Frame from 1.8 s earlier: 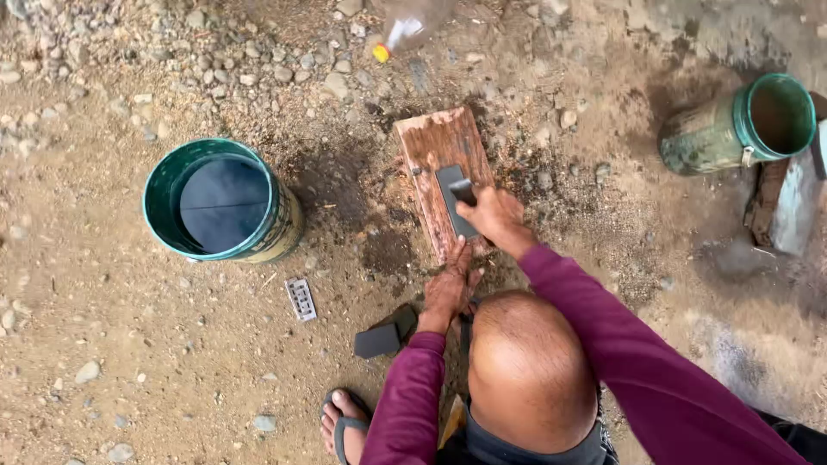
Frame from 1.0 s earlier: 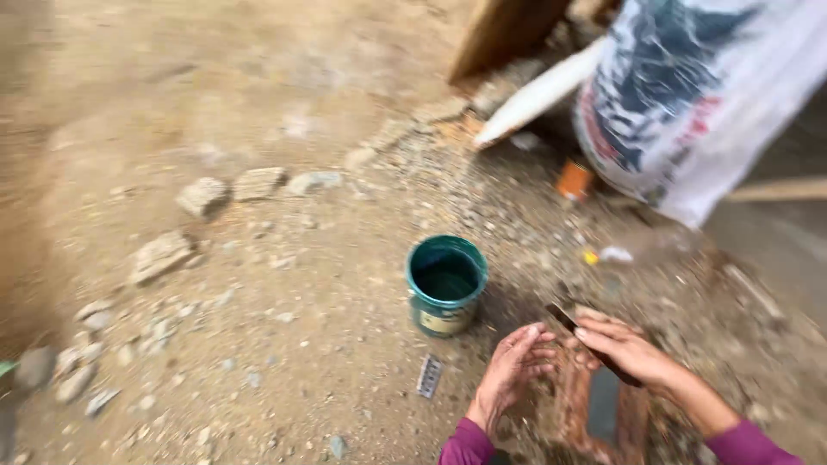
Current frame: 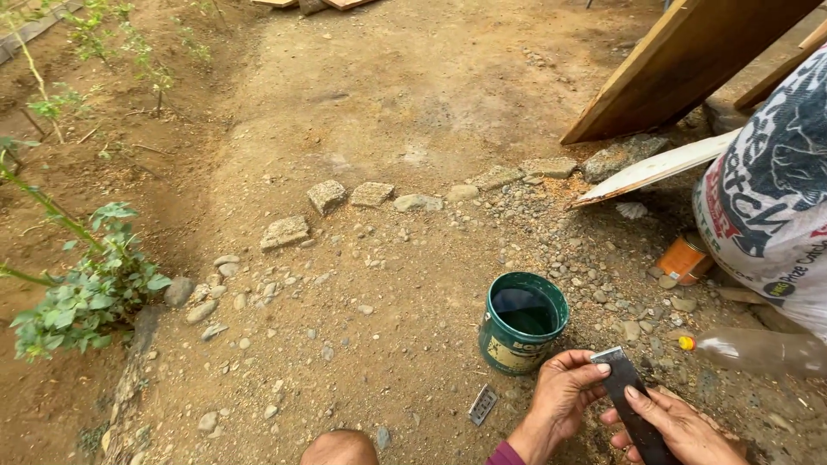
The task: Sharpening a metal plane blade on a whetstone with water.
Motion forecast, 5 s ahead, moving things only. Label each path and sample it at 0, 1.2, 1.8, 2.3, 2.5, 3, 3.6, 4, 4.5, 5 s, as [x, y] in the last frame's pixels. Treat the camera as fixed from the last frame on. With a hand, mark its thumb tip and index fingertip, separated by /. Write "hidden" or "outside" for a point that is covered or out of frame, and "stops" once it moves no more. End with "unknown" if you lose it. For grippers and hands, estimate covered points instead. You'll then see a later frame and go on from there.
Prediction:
dark metal plane blade: [633, 411] [628, 402] [627, 410] [625, 419] [624, 419] [631, 421] [623, 417] [624, 419] [623, 393] [609, 400]
left hand: [602, 365]/[597, 359] [596, 365]/[580, 330] [594, 377]/[597, 342] [600, 374]/[598, 343] [601, 377]/[597, 345] [600, 377]/[587, 340] [595, 373]/[576, 338] [596, 378]/[585, 345] [590, 375]/[581, 347] [588, 372]/[578, 353]
right hand: [628, 387]/[619, 402] [624, 386]/[616, 402] [620, 406]/[619, 428] [618, 412]/[613, 418] [617, 412]/[615, 420] [619, 412]/[613, 410] [613, 410]/[605, 409] [616, 416]/[607, 410] [610, 425]/[621, 371] [606, 429]/[612, 372]

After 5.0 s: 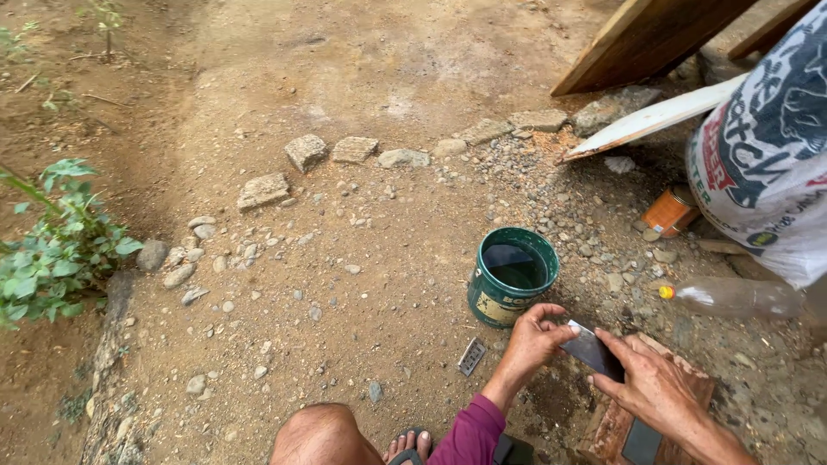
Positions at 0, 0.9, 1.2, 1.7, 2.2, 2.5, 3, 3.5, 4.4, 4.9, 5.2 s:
dark metal plane blade: [597, 355] [675, 457] [664, 453] [681, 428] [689, 425] [687, 438] [692, 430] [660, 453] outside [679, 451] outside
left hand: [576, 330]/[566, 310] outside/[647, 462] outside/[636, 460] outside/[644, 463] outside/[641, 464] outside outside outside outside outside outside
right hand: [594, 383]/[600, 328] [665, 454]/[689, 456] [655, 450]/[666, 464] [674, 425]/[681, 442] [680, 419]/[690, 436] [678, 435]/[681, 450] [683, 429]/[694, 441] [654, 450]/[677, 461] [655, 464]/outside [675, 450]/outside outside

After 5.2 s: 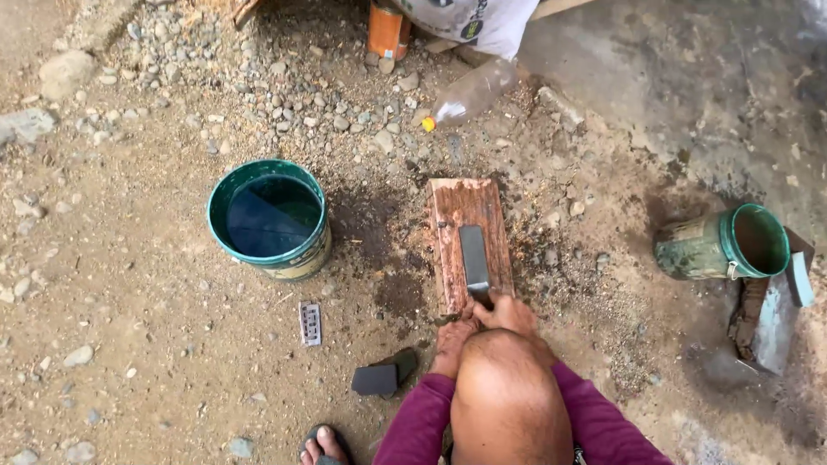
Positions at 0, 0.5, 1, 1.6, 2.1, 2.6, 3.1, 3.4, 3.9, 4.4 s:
dark metal plane blade: [482, 298] [480, 262] [470, 241] [462, 296] [467, 258] [469, 254] [472, 300] [471, 266] [477, 303] [480, 281]
left hand: [482, 334]/[481, 306] [479, 336]/[471, 296] [610, 443]/[580, 388] [393, 319]/[391, 325] [469, 346]/[467, 310] [482, 347]/[465, 307] [467, 342]/[466, 309] stops
right hand: [479, 298]/[491, 298] [477, 269]/[487, 268] [466, 253]/[477, 253] [458, 290]/[467, 286] [465, 269]/[470, 268] [464, 266]/[473, 266] [472, 300]/[475, 294] [465, 269]/[470, 254] [476, 302]/[486, 299] [473, 286]/[485, 284]

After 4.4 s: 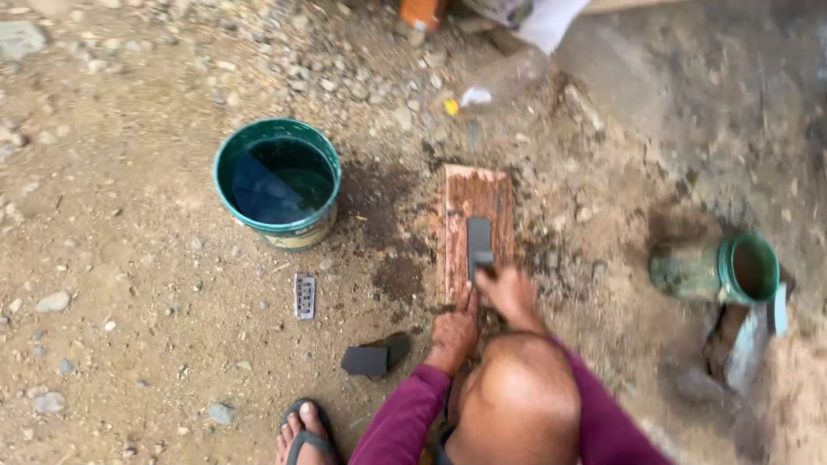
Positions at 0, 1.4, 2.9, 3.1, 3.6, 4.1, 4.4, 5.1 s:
dark metal plane blade: [487, 269] [490, 258] [484, 235] [478, 281] [484, 259] [490, 235] [489, 266] [485, 285]
right hand: [480, 273]/[490, 273] [485, 260]/[496, 264] [480, 246]/[487, 244] [472, 286]/[486, 273] [480, 262]/[486, 253] [484, 240]/[494, 247] [483, 268]/[492, 269] [479, 284]/[489, 283]

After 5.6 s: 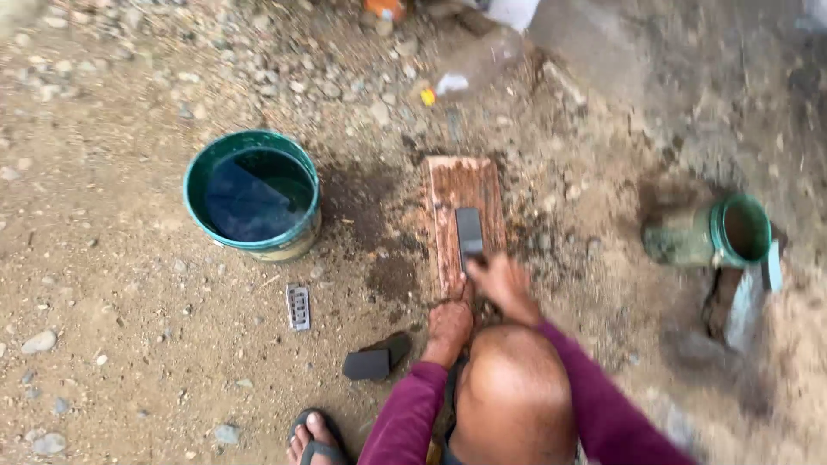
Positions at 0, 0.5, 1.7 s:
dark metal plane blade: [476, 260] [477, 227] [351, 242]
left hand: [470, 313]/[461, 279] [465, 321]/[462, 309] [311, 215]/[309, 199]
right hand: [469, 262]/[484, 263] [475, 235]/[488, 234] [426, 305]/[407, 238]

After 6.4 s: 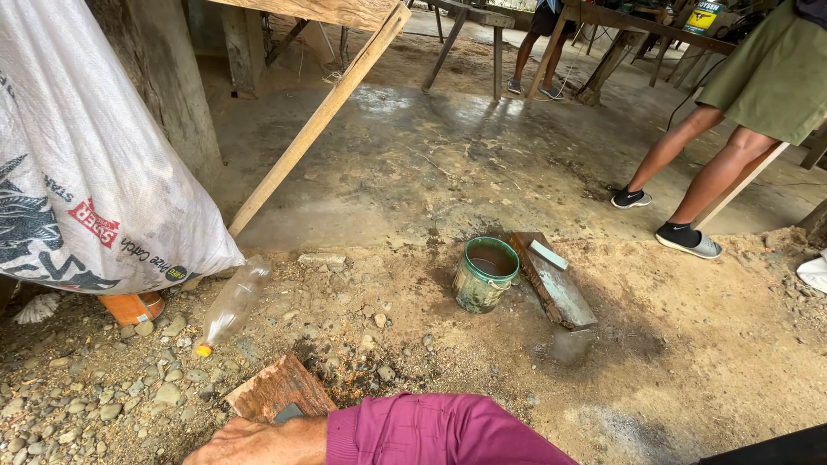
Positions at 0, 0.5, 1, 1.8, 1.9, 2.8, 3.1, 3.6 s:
dark metal plane blade: hidden hidden outside outside [247, 459] [324, 417] [330, 437] [348, 459]
right hand: outside outside outside outside/[208, 458] outside/[232, 444] [333, 426]/[331, 405] [342, 445]/[338, 423] [351, 460]/[345, 436]

